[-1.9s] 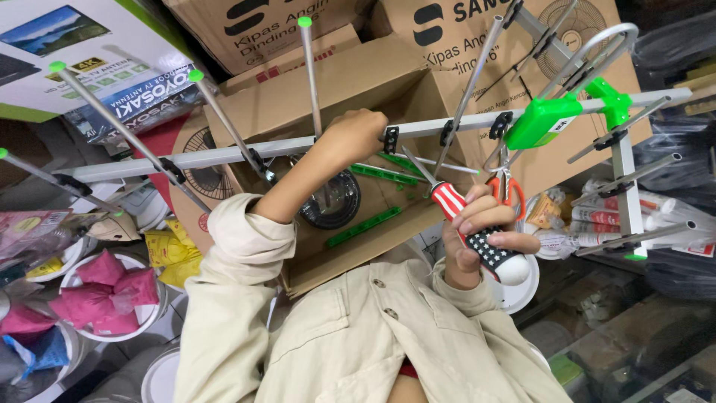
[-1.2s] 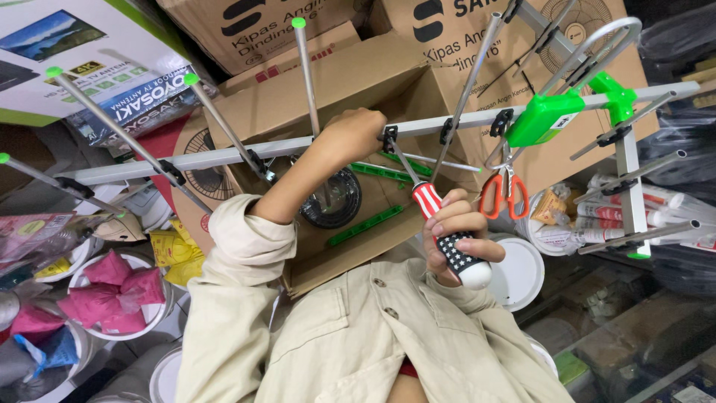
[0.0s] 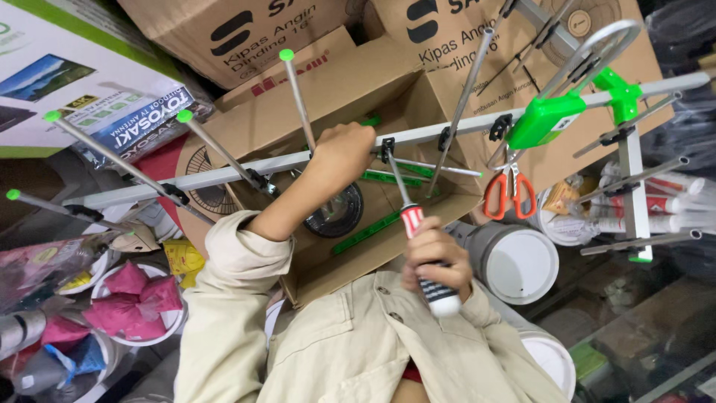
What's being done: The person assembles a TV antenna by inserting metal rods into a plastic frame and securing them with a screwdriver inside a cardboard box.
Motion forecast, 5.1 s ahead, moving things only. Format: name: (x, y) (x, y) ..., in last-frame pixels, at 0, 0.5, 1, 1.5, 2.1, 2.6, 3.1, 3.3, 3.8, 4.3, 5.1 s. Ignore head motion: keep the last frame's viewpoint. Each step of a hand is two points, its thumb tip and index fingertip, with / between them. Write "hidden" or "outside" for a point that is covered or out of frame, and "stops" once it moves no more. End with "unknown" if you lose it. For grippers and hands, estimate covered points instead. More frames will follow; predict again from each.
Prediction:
American flag pattern screwdriver: (417, 229) (420, 227) (425, 215) (437, 220) (450, 203) (446, 207) (419, 219) (434, 215) (429, 226) (453, 215) (424, 225)
right hand: (405, 273)/(429, 266) (420, 311)/(414, 300) (432, 291)/(428, 280) (438, 300)/(441, 284) (482, 265)/(474, 250) (475, 274)/(476, 243) (417, 280)/(423, 272) (449, 278)/(452, 259) (418, 279)/(447, 253) (463, 252)/(492, 226) (418, 234)/(416, 214)

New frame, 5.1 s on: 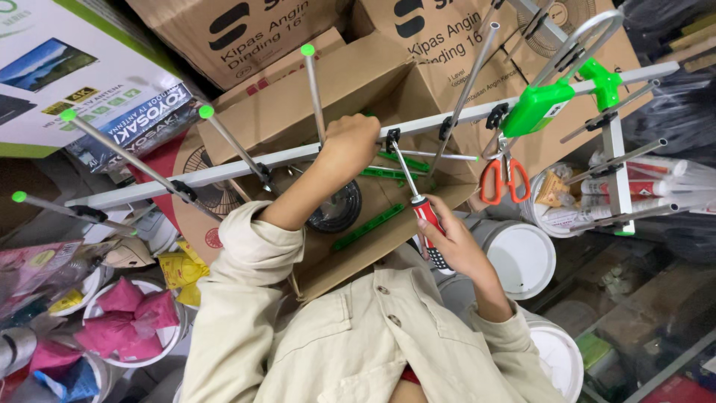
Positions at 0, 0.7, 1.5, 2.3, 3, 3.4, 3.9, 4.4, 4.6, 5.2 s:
American flag pattern screwdriver: (424, 213) (423, 213) (430, 212) (443, 214) (432, 214) (427, 216) (430, 216) (429, 218) (430, 215) (443, 216)
right hand: (419, 222)/(416, 202) (418, 223)/(418, 207) (433, 192)/(416, 212) (429, 190)/(421, 198) (420, 186)/(418, 199) (423, 191)/(419, 201) (417, 175)/(410, 194) (413, 165)/(416, 193) stops

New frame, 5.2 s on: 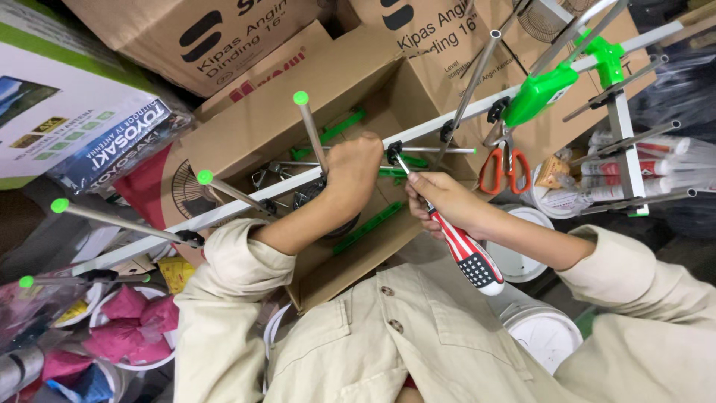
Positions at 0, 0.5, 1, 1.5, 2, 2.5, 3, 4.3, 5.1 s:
American flag pattern screwdriver: (444, 226) (438, 226) (434, 225) (434, 189) (426, 181) (426, 179) (428, 175) (427, 170) (456, 221)
right hand: (410, 175)/(414, 199) (411, 172)/(418, 199) (414, 168)/(421, 197) (391, 171)/(410, 135) (387, 160)/(399, 138) (390, 152)/(403, 147) (391, 152)/(400, 144) (388, 155)/(404, 155) (452, 175)/(440, 182)

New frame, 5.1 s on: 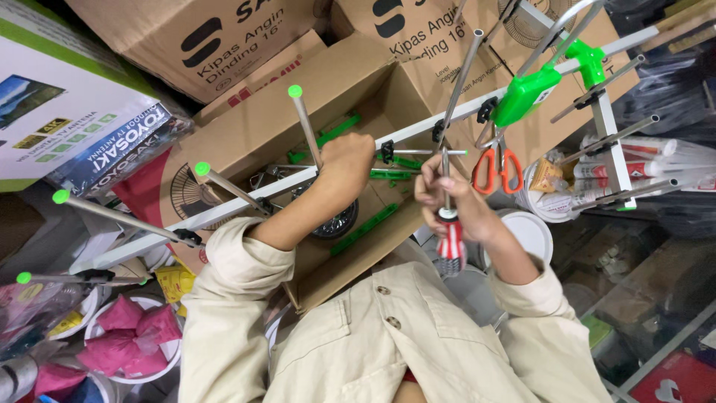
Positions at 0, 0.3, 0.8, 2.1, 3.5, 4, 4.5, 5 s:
TV antenna with silver boom and green fittings: (394, 138) (395, 139) (395, 138) (394, 139) (386, 132) (376, 135) stops
American flag pattern screwdriver: (449, 218) (412, 225) (414, 219) (408, 191) (411, 197) (402, 207) (394, 217) (394, 217)
thin silver metal rod: (403, 151) (403, 151) (403, 151) (403, 151) (403, 151) (403, 151) (390, 156) (384, 170)
left hand: (360, 159)/(360, 158) (363, 160)/(360, 160) (362, 160)/(361, 161) (361, 156)/(361, 158) (362, 154)/(359, 129) (355, 160)/(352, 132) (355, 158)/(355, 130) (353, 152)/(355, 140)
right hand: (445, 173)/(433, 180) (409, 181)/(397, 199) (399, 177)/(399, 201) (402, 167)/(404, 188) (404, 204)/(401, 196) (369, 212)/(361, 208) (376, 165)/(376, 165) (383, 177)/(386, 176)

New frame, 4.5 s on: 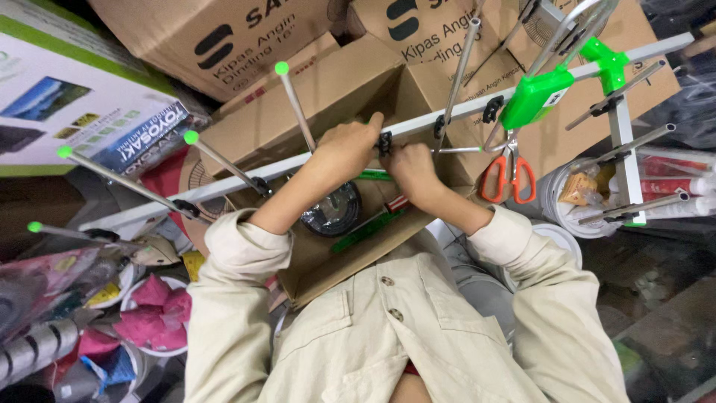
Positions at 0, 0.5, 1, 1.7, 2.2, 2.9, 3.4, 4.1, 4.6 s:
thin silver metal rod: (405, 151) (397, 163) (410, 151) (416, 153) (444, 145) (422, 151) (421, 151) (391, 156) (418, 151)
left hand: (371, 153)/(372, 124) (369, 146)/(371, 134) (368, 147)/(372, 136) (368, 146)/(374, 133) (368, 147)/(376, 133) (365, 147)/(376, 133) (366, 149)/(376, 133) (366, 146)/(389, 121) (368, 145)/(387, 120)
right hand: (393, 162)/(392, 162) (398, 173)/(401, 173) (414, 159)/(407, 151) (424, 163)/(413, 150) (405, 172)/(414, 152) (386, 171)/(382, 171) (361, 182)/(355, 180) (337, 166)/(326, 146) (350, 183)/(352, 186)

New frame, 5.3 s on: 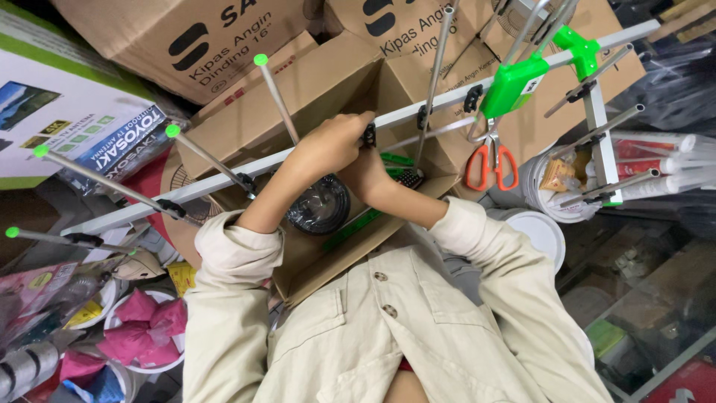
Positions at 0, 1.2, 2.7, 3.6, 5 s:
thin silver metal rod: (403, 143) (383, 165) (434, 100) (365, 195) (367, 125)
left hand: (351, 145)/(370, 120) (347, 143)/(368, 119) (336, 149)/(339, 139) (341, 170)/(353, 137) (371, 125)/(373, 123)
right hand: (344, 161)/(343, 154) (329, 172)/(317, 157) (404, 164)/(405, 155) (392, 182)/(382, 175) (367, 163)/(358, 141)

